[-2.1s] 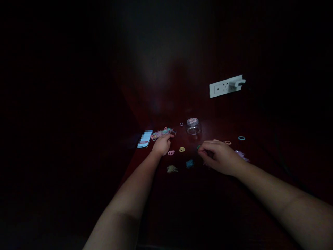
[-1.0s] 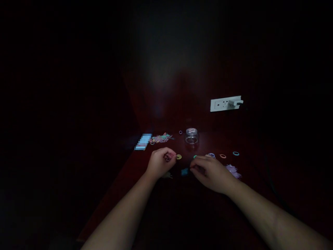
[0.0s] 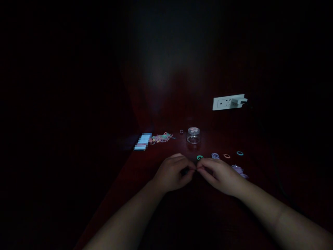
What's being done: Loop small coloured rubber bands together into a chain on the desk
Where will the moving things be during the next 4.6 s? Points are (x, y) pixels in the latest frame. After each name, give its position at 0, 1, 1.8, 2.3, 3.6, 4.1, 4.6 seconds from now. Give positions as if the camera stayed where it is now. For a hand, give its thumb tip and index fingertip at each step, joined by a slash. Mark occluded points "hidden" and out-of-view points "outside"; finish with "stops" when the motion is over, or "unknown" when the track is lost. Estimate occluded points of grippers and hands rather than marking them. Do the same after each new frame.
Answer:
small yellow rubber band: (196, 169) (195, 171) (195, 173) (195, 182) (195, 177) stops
left hand: (193, 171)/(196, 171) (191, 173)/(193, 172) (189, 174)/(191, 174) (189, 182)/(191, 183) (189, 181)/(189, 177) (191, 179)/(192, 179) (190, 178)/(191, 178)
right hand: (200, 170)/(200, 173) (201, 172)/(201, 175) (202, 175)/(201, 178) (198, 185)/(202, 188) (201, 179)/(204, 185) stops

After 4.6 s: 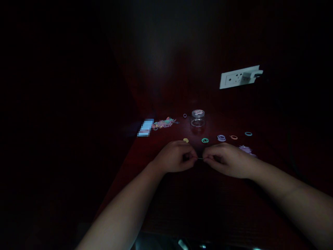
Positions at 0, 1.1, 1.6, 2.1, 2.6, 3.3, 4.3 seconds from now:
left hand: (195, 160)/(196, 160) (195, 160)/(196, 160) (195, 160)/(196, 161) (191, 156)/(192, 158) (168, 156)/(172, 157) (169, 138)/(173, 135) (174, 124)/(175, 123)
right hand: (205, 160)/(208, 165) (206, 160)/(206, 162) (206, 159)/(206, 163) (206, 159)/(206, 161) (207, 156)/(205, 157) (207, 155)/(205, 157) (214, 138)/(218, 146)

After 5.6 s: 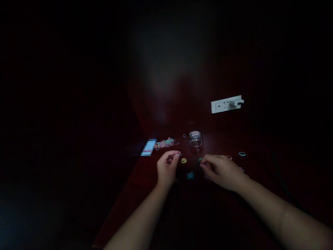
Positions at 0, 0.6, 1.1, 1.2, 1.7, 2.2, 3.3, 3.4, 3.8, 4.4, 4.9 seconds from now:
small blue rubber band: (181, 154) (199, 165) (198, 169) stops
left hand: (178, 154)/(178, 153) (196, 166)/(199, 165) (195, 169)/(196, 170) (196, 171)/(197, 169) (194, 170)/(195, 173) (193, 170)/(194, 172) (196, 173)/(195, 172) stops
right hand: (202, 165)/(203, 169) (201, 168)/(201, 170) (201, 170)/(203, 174) (202, 170)/(202, 174) (201, 171)/(202, 175) (203, 168)/(205, 175) (202, 171)/(204, 175) stops

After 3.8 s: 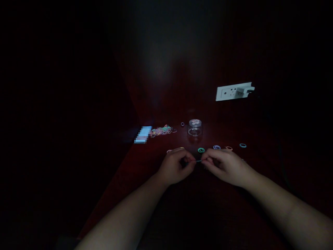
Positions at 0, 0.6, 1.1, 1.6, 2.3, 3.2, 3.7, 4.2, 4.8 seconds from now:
small blue rubber band: (199, 161) (199, 162) (199, 162) (199, 161) (198, 162) (189, 164) hidden hidden hidden
left hand: (194, 163)/(193, 164) (195, 164)/(194, 163) (194, 164)/(195, 165) (195, 164)/(195, 164) (193, 164)/(194, 164) (185, 163)/(186, 164) (183, 163)/(185, 163) (160, 143)/(162, 144) (170, 134)/(170, 133)

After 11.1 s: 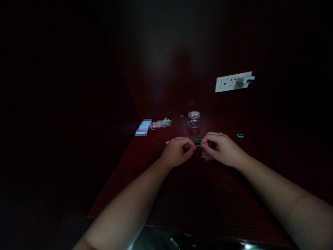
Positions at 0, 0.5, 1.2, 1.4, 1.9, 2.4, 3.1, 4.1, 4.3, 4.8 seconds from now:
small pink rubber band: (198, 146) (198, 146) (199, 146) (199, 146) (199, 147) (206, 149) hidden hidden hidden hidden
left hand: (194, 148)/(194, 149) (194, 149)/(194, 149) (194, 148)/(193, 149) (194, 148)/(194, 148) (194, 148)/(194, 149) (193, 148)/(193, 149) (193, 148)/(192, 149) (172, 124)/(174, 123) (177, 123)/(176, 121) (177, 121)/(177, 123)
right hand: (202, 145)/(204, 148) (202, 145)/(204, 149) (202, 146)/(204, 149) (202, 145)/(204, 149) (203, 146)/(204, 150) (210, 148)/(213, 152) (210, 147)/(214, 152) (214, 136)/(213, 141) stops

